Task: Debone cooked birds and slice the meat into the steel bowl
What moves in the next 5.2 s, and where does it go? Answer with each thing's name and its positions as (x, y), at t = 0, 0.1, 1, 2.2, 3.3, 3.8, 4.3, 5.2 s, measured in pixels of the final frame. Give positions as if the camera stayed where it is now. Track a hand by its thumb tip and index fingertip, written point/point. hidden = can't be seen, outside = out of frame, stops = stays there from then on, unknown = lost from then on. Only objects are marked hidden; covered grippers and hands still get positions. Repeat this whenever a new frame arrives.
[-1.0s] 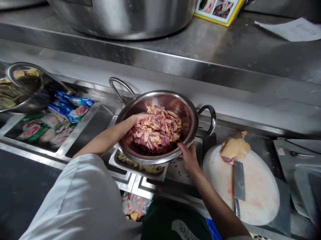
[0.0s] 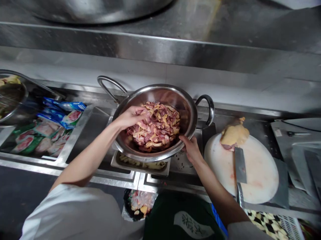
large steel bowl of sliced meat: (154, 122) (155, 122) (156, 123) (155, 122) (148, 111) (153, 113) (150, 112) (156, 110)
steel tray of potato strips: (141, 164) (141, 164) (141, 164) (142, 162) (140, 162) (151, 164) (147, 162) (145, 162)
left hand: (153, 115)/(150, 120) (152, 109)/(149, 115) (151, 124)/(151, 122) (122, 156)/(120, 155) (120, 157)/(117, 156) (125, 163)/(122, 160) (119, 160)/(116, 157) (115, 158)/(113, 157)
right hand: (179, 136)/(182, 140) (179, 136)/(181, 138) (178, 135)/(177, 131) (182, 133)/(185, 131) unknown

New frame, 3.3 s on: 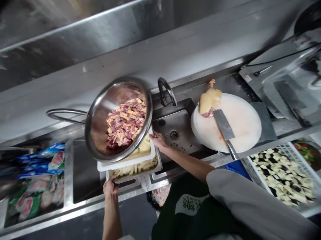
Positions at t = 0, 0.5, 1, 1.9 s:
left hand: (116, 174)/(112, 175) (122, 177)/(119, 176) (116, 178)/(112, 176) (109, 178)/(108, 178)

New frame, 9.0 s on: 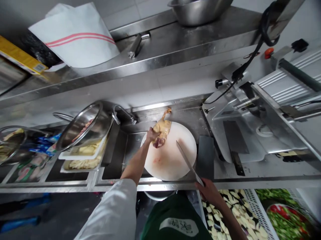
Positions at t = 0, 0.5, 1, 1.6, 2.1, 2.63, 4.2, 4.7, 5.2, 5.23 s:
steel cleaver: (187, 159) (182, 157) (188, 156) (189, 154) (160, 148) (162, 155) (147, 147) (151, 150) stops
yellow-skinned poultry breast portion: (161, 132) (162, 150) (160, 147) (158, 144) (157, 144) (158, 143) (158, 146) stops
left hand: (160, 132)/(155, 131) (157, 153)/(152, 154) unknown
right hand: (196, 182)/(199, 188) (194, 174)/(192, 170) (197, 173)/(196, 170) (196, 169)/(195, 170) (169, 162)/(170, 162) (167, 163)/(168, 164) (151, 160)/(153, 161) (156, 167)/(156, 167) stops

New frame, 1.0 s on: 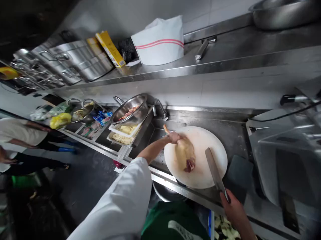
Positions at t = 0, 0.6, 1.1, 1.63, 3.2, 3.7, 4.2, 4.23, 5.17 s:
steel cleaver: (214, 170) (216, 168) (185, 150) (185, 157) (173, 144) (176, 148) (173, 148) stops
yellow-skinned poultry wing: hidden hidden hidden hidden (168, 158) (166, 157) (164, 156) (164, 156) (158, 155)
right hand: (221, 192)/(219, 190) (220, 188)/(218, 188) (191, 167)/(191, 168) (188, 167)/(189, 169) (174, 158)/(174, 159) (177, 165)/(177, 166) (173, 164)/(174, 163) (174, 165)/(175, 164) (173, 160)/(174, 160)

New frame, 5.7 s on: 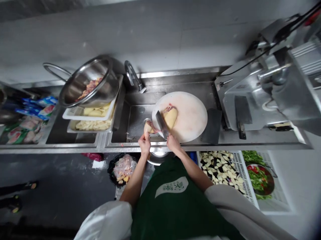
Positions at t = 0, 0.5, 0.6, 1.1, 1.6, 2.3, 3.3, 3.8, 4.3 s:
steel cleaver: (162, 125) (170, 133) (177, 133) (217, 137) (215, 129) (196, 122) (188, 114) (183, 111) (177, 112)
yellow-skinned poultry breast portion: (170, 117) (174, 117) (174, 117) (174, 117) (180, 116) (189, 121) (186, 118) (184, 118) (179, 118)
yellow-skinned poultry wing: (149, 128) (131, 110) (145, 97) (184, 96) (184, 98) stops
left hand: (147, 132)/(149, 138) (142, 117)/(143, 115) (154, 107)/(150, 105) (182, 99)/(184, 95) (177, 121)/(178, 113) (185, 121)/(180, 113) (183, 121)/(179, 112) (183, 121)/(179, 113) (180, 123)/(176, 116)
right hand: (168, 139)/(167, 137) (180, 150)/(177, 147) (187, 147)/(185, 147) (221, 154)/(218, 157) (218, 144)/(216, 146) (199, 135)/(198, 139) (192, 130)/(192, 133) (187, 123)/(186, 126) (182, 124)/(181, 125)

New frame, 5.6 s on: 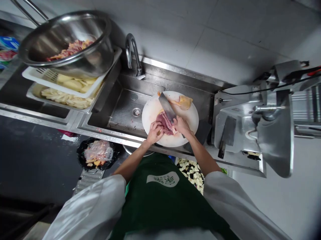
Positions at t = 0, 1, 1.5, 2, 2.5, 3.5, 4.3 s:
steel cleaver: (168, 108) (176, 128) (170, 100) (171, 109) (194, 99) (165, 112) (168, 124)
yellow-skinned poultry breast portion: (165, 123) (166, 125) (165, 125) (164, 125) (167, 125) (164, 126) (159, 129)
left hand: (164, 131)/(164, 129) (163, 134)/(164, 133) (163, 135)/(164, 132) (162, 135)/(163, 133) (162, 135)/(162, 133) (161, 125)/(159, 124) (148, 125)/(148, 124)
right hand: (174, 120)/(174, 121) (183, 141)/(183, 143) (176, 122)/(177, 123) (174, 126)/(175, 128) (183, 131)/(185, 130) (170, 127)/(172, 125) (174, 138)/(174, 137)

